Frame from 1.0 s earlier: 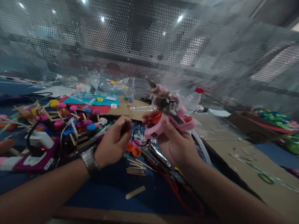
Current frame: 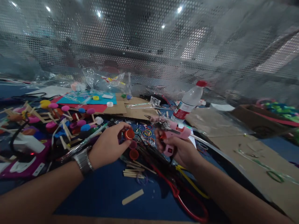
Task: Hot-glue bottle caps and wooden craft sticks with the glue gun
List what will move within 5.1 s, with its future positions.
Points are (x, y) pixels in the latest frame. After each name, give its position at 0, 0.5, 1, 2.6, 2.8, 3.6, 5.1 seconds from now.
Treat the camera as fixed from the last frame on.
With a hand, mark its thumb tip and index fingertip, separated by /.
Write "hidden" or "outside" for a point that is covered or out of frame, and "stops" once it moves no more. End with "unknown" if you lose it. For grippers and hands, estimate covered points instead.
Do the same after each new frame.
pink hot glue gun: (171, 130) (165, 130) (170, 131) hidden (173, 138) (172, 141) (174, 143)
orange bottle cap: (129, 134) (128, 129) (129, 129) (149, 153) (144, 144) (138, 132) (139, 133)
left hand: (130, 139)/(132, 131) (132, 133)/(133, 125) (133, 135)/(132, 126) (153, 161)/(147, 148) (147, 148)/(141, 139) (139, 136)/(139, 127) (140, 137)/(139, 127)
right hand: (162, 141)/(161, 135) (159, 151)/(152, 132) (159, 138)/(156, 136) unknown

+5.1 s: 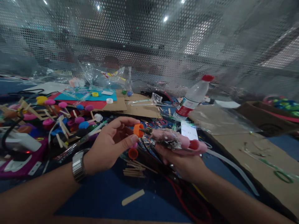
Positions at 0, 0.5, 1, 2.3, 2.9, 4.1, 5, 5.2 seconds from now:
orange bottle cap: (139, 131) (139, 130) (138, 130) (138, 128) (137, 127) (134, 126) (133, 125) (133, 124)
left hand: (140, 135)/(139, 125) (140, 135)/(139, 124) (140, 135)/(139, 124) (138, 133)/(138, 123) (136, 131)/(137, 121) (133, 126)/(136, 119) (130, 125)/(134, 118) (130, 125)/(134, 117)

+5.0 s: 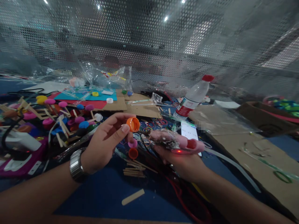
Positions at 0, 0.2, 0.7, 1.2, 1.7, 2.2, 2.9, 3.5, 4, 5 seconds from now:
right hand: (153, 144)/(146, 140) (153, 144)/(145, 138) (153, 142)/(146, 136) (153, 142)/(147, 135) (153, 142)/(147, 134) (153, 141)/(148, 131) (152, 142)/(144, 134) (153, 141)/(145, 134) (153, 140)/(147, 134) (154, 140)/(148, 132)

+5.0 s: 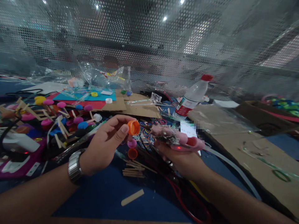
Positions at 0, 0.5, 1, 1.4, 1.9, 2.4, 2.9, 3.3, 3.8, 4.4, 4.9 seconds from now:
orange bottle cap: (134, 128) (134, 130) (135, 132) stops
left hand: (130, 124)/(135, 122) (134, 125)/(137, 125) (134, 126)/(137, 126) (136, 127)/(137, 128) (137, 128)/(137, 128) (138, 129)/(138, 129) (138, 129)/(138, 129) (138, 128)/(137, 128) (138, 129)/(137, 128) (139, 127)/(135, 126) (140, 131)/(136, 126)
right hand: (153, 140)/(147, 132) (154, 140)/(148, 134) (153, 141)/(147, 134) (152, 141)/(146, 135) (152, 141)/(145, 134) (152, 142)/(148, 137) (152, 144)/(145, 141) (151, 145)/(147, 141) (152, 144)/(148, 140) (152, 145)/(148, 140) (154, 143)/(152, 135)

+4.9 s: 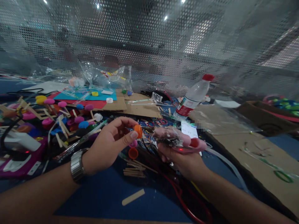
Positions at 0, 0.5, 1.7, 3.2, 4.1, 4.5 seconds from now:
right hand: (155, 143)/(153, 134) (154, 143)/(151, 138) (153, 149)/(148, 138) (152, 149)/(146, 141) (153, 148)/(145, 142) (152, 150)/(146, 146)

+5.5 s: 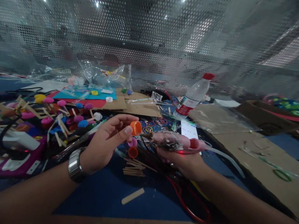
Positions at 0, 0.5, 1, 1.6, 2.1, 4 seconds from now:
right hand: (154, 147)/(148, 142) (153, 147)/(145, 141) (152, 146)/(144, 139) (153, 145)/(145, 138) (152, 143)/(146, 137) (154, 139)/(147, 133)

